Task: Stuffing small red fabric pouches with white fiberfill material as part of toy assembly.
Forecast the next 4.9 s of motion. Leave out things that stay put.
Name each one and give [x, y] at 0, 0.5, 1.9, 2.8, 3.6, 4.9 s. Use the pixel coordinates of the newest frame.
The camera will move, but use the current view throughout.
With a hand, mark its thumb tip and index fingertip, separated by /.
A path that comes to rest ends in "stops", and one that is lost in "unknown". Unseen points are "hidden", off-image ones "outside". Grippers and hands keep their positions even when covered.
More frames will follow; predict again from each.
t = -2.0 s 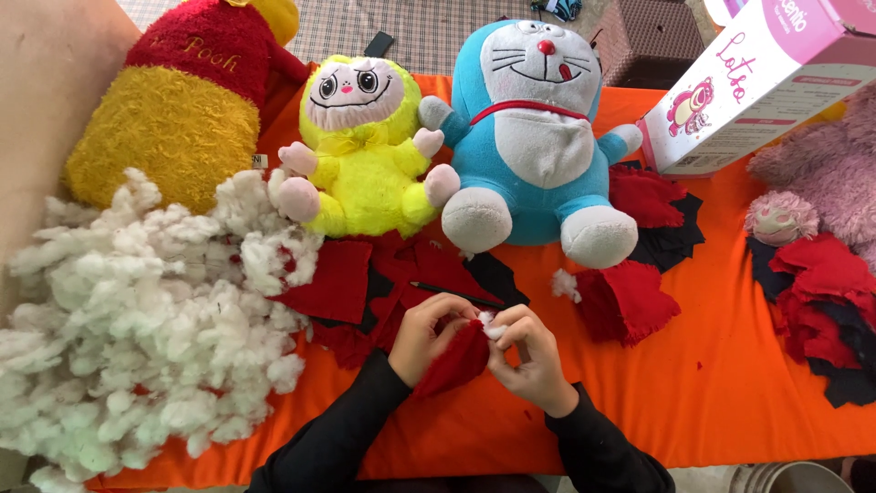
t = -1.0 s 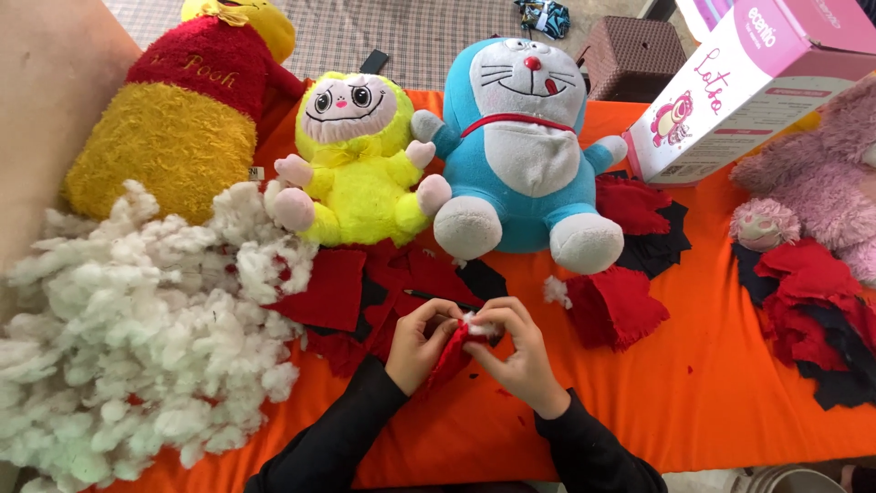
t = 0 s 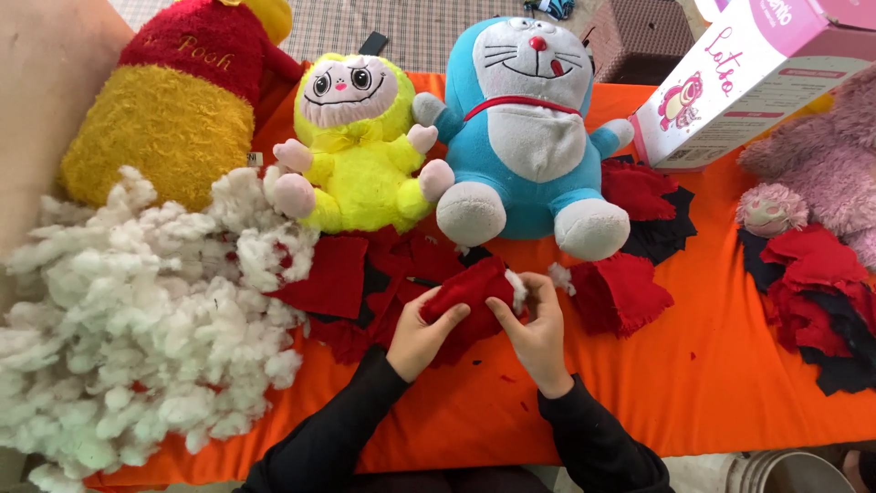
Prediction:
red fabric pouch: [468, 294] [460, 301] [455, 296] [463, 285] [468, 321] [459, 307]
small white fiberfill tuft: [516, 289] [505, 296] [500, 289] [525, 261] [482, 297] [512, 290]
left hand: [474, 307]/[472, 291] [460, 297]/[462, 290] [456, 296]/[449, 287] [449, 303]/[431, 259] [474, 332]/[476, 302] [462, 303]/[457, 283]
right hand: [486, 298]/[507, 285] [483, 311]/[500, 326] [483, 303]/[490, 314] [544, 270]/[547, 263] [490, 308]/[494, 299] [529, 288]/[521, 284]

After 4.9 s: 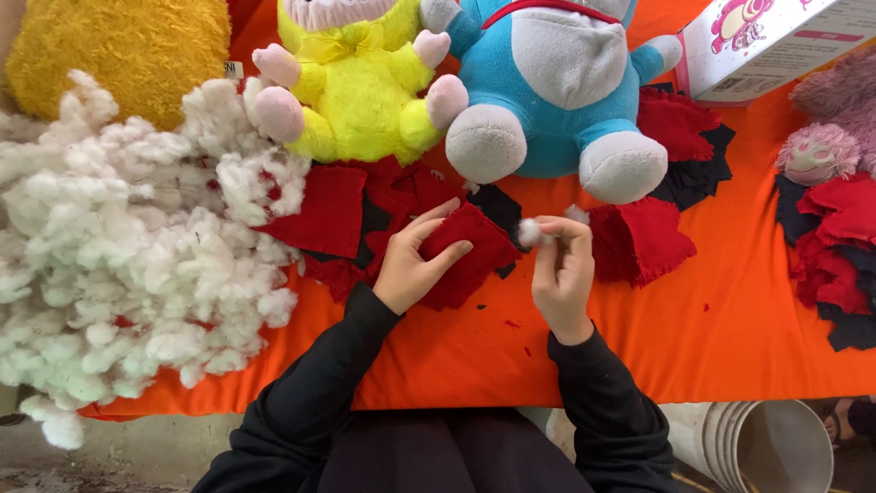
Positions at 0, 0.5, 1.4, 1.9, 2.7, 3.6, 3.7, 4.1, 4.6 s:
red fabric pouch: [468, 248] [469, 251] [481, 284] [471, 293] [456, 283] [475, 252] [475, 253] [478, 269] [477, 260]
small white fiberfill tuft: [530, 233] [509, 225] [508, 249] [494, 269] [484, 257] hidden hidden hidden hidden
left hand: [471, 244]/[467, 221] [475, 247]/[471, 225] [478, 267]/[497, 250] [481, 261]/[486, 259] [472, 252]/[480, 244] [475, 247]/[482, 242] [477, 255]/[484, 248] [472, 257]/[478, 265] [474, 252]/[477, 263]
right hand: [549, 232]/[542, 227] [519, 235]/[516, 228] [493, 262]/[497, 269] [492, 280]/[506, 293] [462, 286]/[480, 265] [488, 254]/[495, 247] [487, 257]/[485, 252] [501, 261]/[477, 257] [492, 265]/[485, 255]

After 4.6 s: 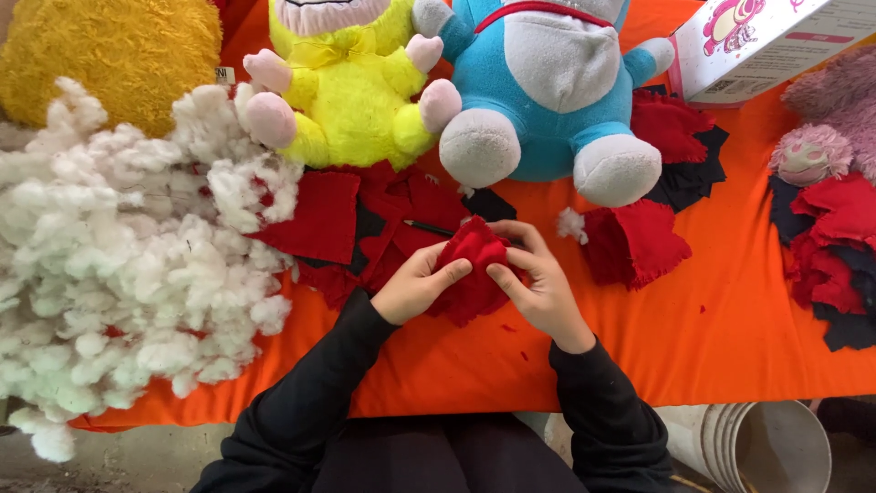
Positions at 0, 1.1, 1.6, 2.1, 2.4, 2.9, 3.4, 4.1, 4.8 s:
red fabric pouch: [472, 264] [465, 273] [473, 274] [465, 264] [468, 258] [472, 262] [416, 230] [468, 276] [467, 267]
small white fiberfill tuft: [476, 227] [476, 227] [476, 227] [476, 227] [476, 227] [476, 227] [476, 230] [498, 246] [474, 228]
left hand: [469, 256]/[472, 267] [468, 263]/[469, 276] [467, 249]/[469, 272] [450, 229]/[459, 254] [470, 239]/[464, 247] [482, 264]/[477, 259] [401, 201]/[418, 204] [474, 260]/[471, 254] [481, 274]/[465, 212]
right hand: [487, 269]/[480, 259] [481, 280]/[464, 266] [480, 281]/[468, 265] [504, 258]/[501, 229] [487, 255]/[479, 245] [495, 254]/[488, 261] [474, 246]/[485, 203] [498, 248]/[491, 245] [525, 240]/[526, 230]

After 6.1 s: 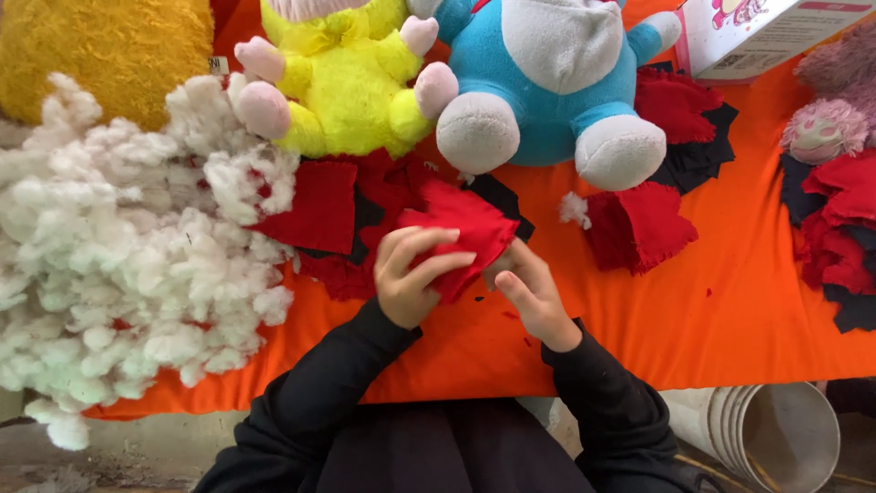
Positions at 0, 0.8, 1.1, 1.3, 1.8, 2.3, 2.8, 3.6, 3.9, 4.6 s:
red fabric pouch: [458, 237] [463, 209] [461, 202] [460, 202] [457, 202] [462, 208] [460, 208] [473, 208] [472, 207] [483, 221]
small white fiberfill tuft: [470, 209] [470, 209] [470, 209] [470, 209] [470, 209] [470, 209] [470, 209] [471, 236] [471, 244] hidden
left hand: [457, 252]/[474, 253] [480, 253]/[469, 233] [477, 247]/[472, 234] [472, 243]/[467, 237] [474, 245]/[464, 237] [474, 249]/[466, 242] [466, 249]/[463, 247] [468, 239]/[465, 239] [465, 244]/[465, 244] [468, 246]/[436, 208]
right hand: [505, 271]/[480, 275] [496, 227]/[489, 238] [491, 231]/[481, 245] [489, 235]/[480, 250] [481, 239]/[473, 246] [484, 237]/[477, 247] [474, 242]/[472, 257] [501, 244]/[479, 229] [479, 239]/[486, 240] [497, 239]/[501, 225]

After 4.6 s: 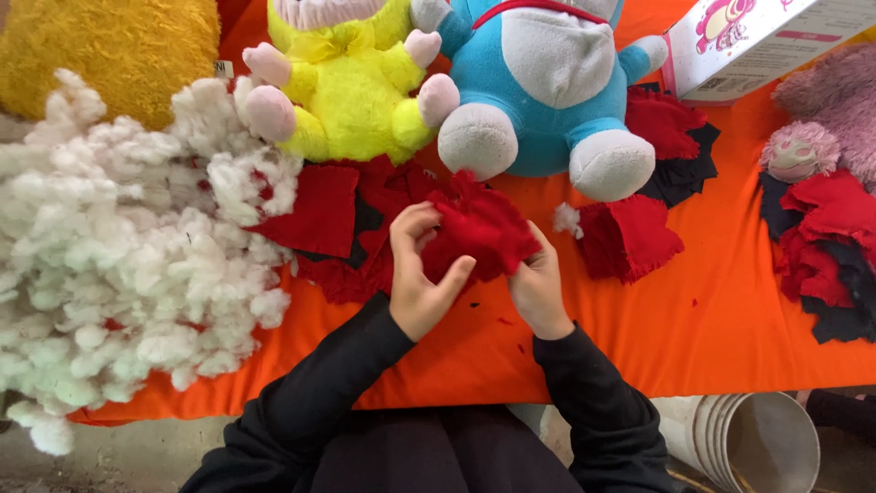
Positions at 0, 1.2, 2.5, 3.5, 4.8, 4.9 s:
red fabric pouch: [482, 229] [464, 225] [467, 242] [472, 247] [465, 238] [466, 241]
left hand: [469, 251]/[438, 214] [466, 248]/[454, 223] [475, 247]/[469, 257] [456, 242]/[456, 245] [454, 248]/[459, 229] [452, 249]/[457, 231]
right hand: [494, 246]/[498, 233] [478, 242]/[475, 236] [482, 243]/[469, 250] [480, 254]/[481, 265] [479, 252]/[467, 243] [473, 256]/[464, 240]

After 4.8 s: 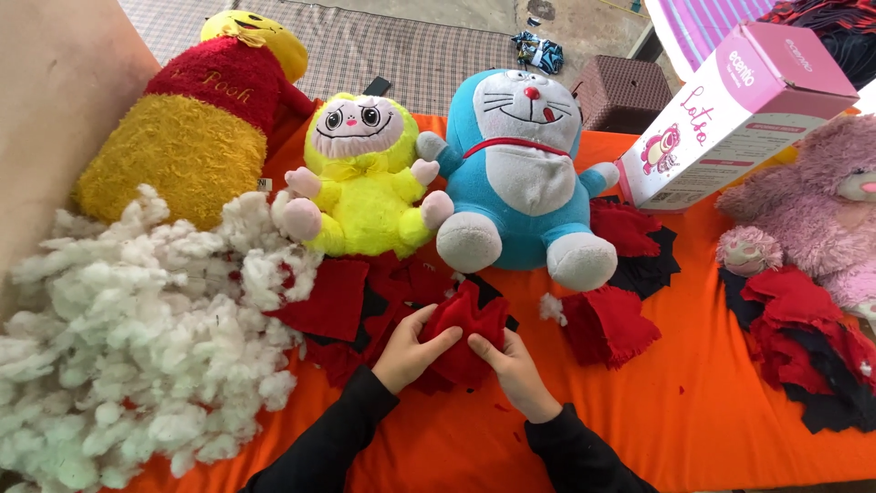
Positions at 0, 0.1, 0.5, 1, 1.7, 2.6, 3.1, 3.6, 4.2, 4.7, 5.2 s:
red fabric pouch: [465, 326] [466, 329] [463, 322] [468, 312] [475, 306] [477, 322] [465, 339] [452, 323] [473, 311] [464, 303] [459, 303]
left hand: [456, 334]/[460, 318] [454, 335]/[459, 320] [449, 327]/[454, 307] [466, 325]/[462, 311] [467, 337]/[464, 332] [473, 341]/[459, 340] [458, 324]/[453, 327] [432, 299]/[429, 303] [472, 338]/[464, 312] [468, 336]/[458, 333] [457, 320]/[451, 326]
right hand: [478, 339]/[468, 332] [473, 342]/[465, 328] [471, 343]/[465, 329] [477, 329]/[469, 325] [486, 333]/[477, 334] [489, 335]/[480, 333] [483, 335]/[480, 346] [478, 335]/[469, 330] [494, 331]/[485, 312] [485, 334]/[475, 325] [476, 330]/[464, 326]

